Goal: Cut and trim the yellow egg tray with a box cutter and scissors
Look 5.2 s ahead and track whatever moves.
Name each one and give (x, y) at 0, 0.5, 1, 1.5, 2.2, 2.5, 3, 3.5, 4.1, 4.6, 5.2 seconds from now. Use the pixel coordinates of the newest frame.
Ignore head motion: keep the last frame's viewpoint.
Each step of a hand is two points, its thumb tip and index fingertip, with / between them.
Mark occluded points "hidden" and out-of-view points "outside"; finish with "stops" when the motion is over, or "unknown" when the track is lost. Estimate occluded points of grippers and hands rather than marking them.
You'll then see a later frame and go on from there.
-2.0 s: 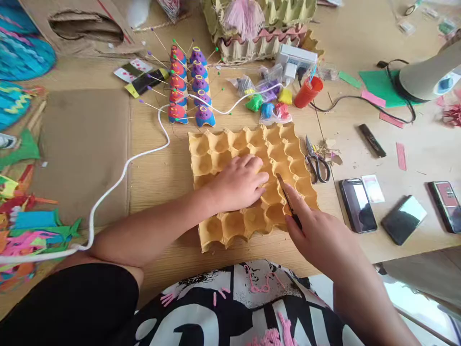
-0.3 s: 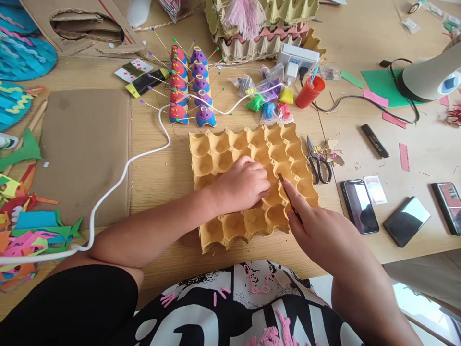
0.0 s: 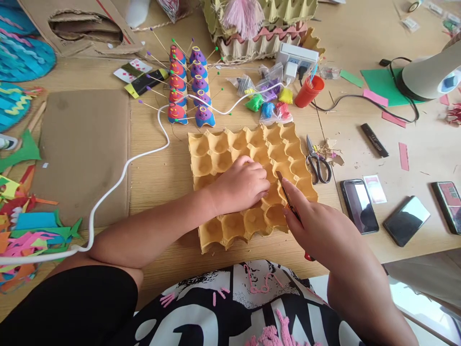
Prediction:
red and black box cutter: (292, 208) (292, 207) (293, 194) (290, 190) (284, 200) (284, 201) (283, 201) (283, 203) (284, 205) (284, 203) (283, 199)
left hand: (266, 189)/(259, 191) (266, 188)/(259, 191) (267, 187)/(259, 187) (261, 179)/(255, 184) (261, 180)/(256, 183) (259, 179)/(258, 183) (264, 182)/(261, 176) (263, 181)/(252, 182) stops
right hand: (290, 208)/(284, 180) (292, 206)/(284, 178) (291, 192)/(278, 164) (290, 187)/(277, 160) (285, 203)/(278, 173) (285, 204)/(280, 175) (284, 205)/(279, 176) (283, 205)/(279, 176) (284, 206)/(278, 176) (283, 200)/(278, 173) (283, 195)/(278, 171)

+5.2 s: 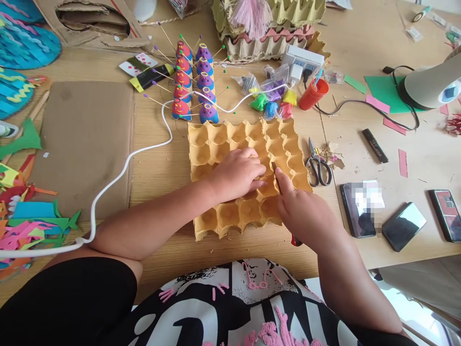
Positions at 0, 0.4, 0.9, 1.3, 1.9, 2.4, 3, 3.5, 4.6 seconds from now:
red and black box cutter: (283, 200) (284, 199) (284, 203) (286, 208) (288, 213) (288, 216) (291, 210) (289, 210) (285, 200)
right hand: (283, 195)/(279, 172) (284, 194)/(278, 172) (283, 200)/(281, 174) (286, 206)/(281, 179) (287, 214)/(283, 184) (292, 218)/(283, 187) (291, 207)/(284, 178) (289, 209)/(283, 180) (285, 196)/(280, 173)

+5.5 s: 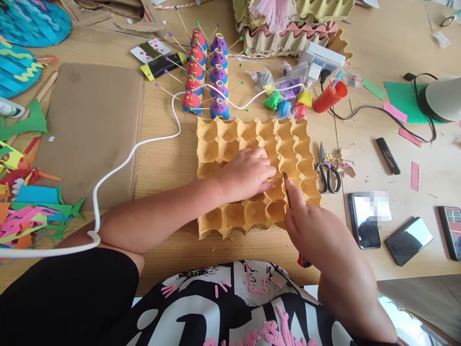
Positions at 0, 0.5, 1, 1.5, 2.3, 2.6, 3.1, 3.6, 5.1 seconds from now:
red and black box cutter: (292, 211) (293, 210) (289, 202) (291, 204) (292, 203) (291, 200) (291, 201) (292, 209) (289, 201)
right hand: (292, 209)/(289, 183) (291, 204)/(287, 179) (290, 199)/(288, 175) (292, 200)/(289, 177) (294, 196)/(288, 173) (291, 194)/(286, 171) (292, 197)/(288, 173) (291, 201)/(287, 176) (289, 196)/(286, 173)

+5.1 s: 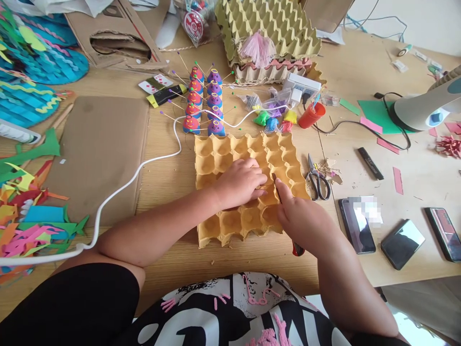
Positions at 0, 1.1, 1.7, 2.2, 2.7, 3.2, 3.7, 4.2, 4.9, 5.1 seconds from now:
red and black box cutter: (284, 210) (306, 216) (301, 211) (302, 213) (300, 218) (297, 222) (290, 215) (298, 217) (292, 221) (292, 221)
right hand: (282, 204)/(279, 184) (296, 201)/(280, 184) (291, 195)/(278, 188) (293, 199)/(279, 187) unknown

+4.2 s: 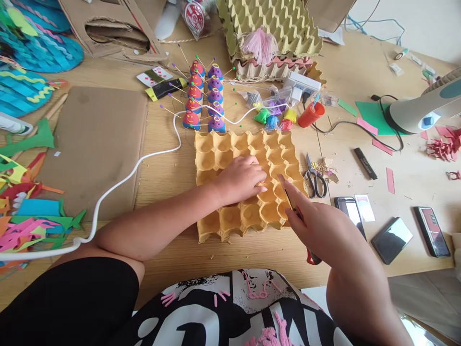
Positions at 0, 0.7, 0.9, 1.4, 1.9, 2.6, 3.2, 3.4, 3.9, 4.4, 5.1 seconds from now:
red and black box cutter: (296, 213) (290, 217) (290, 217) (296, 227) (291, 213) (290, 215) (289, 215) (289, 214) (287, 213) (288, 213) (291, 215)
right hand: (292, 207)/(285, 183) (287, 212)/(280, 186) (289, 212)/(281, 186) (293, 218)/(282, 191) (286, 205)/(279, 184) (286, 209)/(281, 184) (287, 210)/(281, 185) (286, 208)/(279, 183) (286, 205)/(279, 182) stops

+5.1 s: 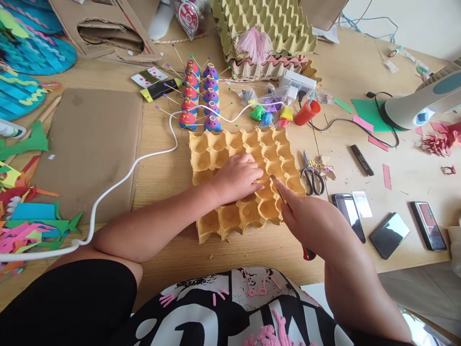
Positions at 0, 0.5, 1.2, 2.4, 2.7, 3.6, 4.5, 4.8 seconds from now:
red and black box cutter: (289, 212) (293, 224) (291, 216) (291, 214) (288, 215) (289, 213) (282, 214) (279, 206)
right hand: (286, 203)/(277, 183) (291, 212)/(281, 189) (287, 208)/(279, 185) (286, 203)/(276, 184) (287, 207)/(278, 183) (289, 208)/(279, 184) (281, 211)/(277, 185) (280, 202)/(277, 179)

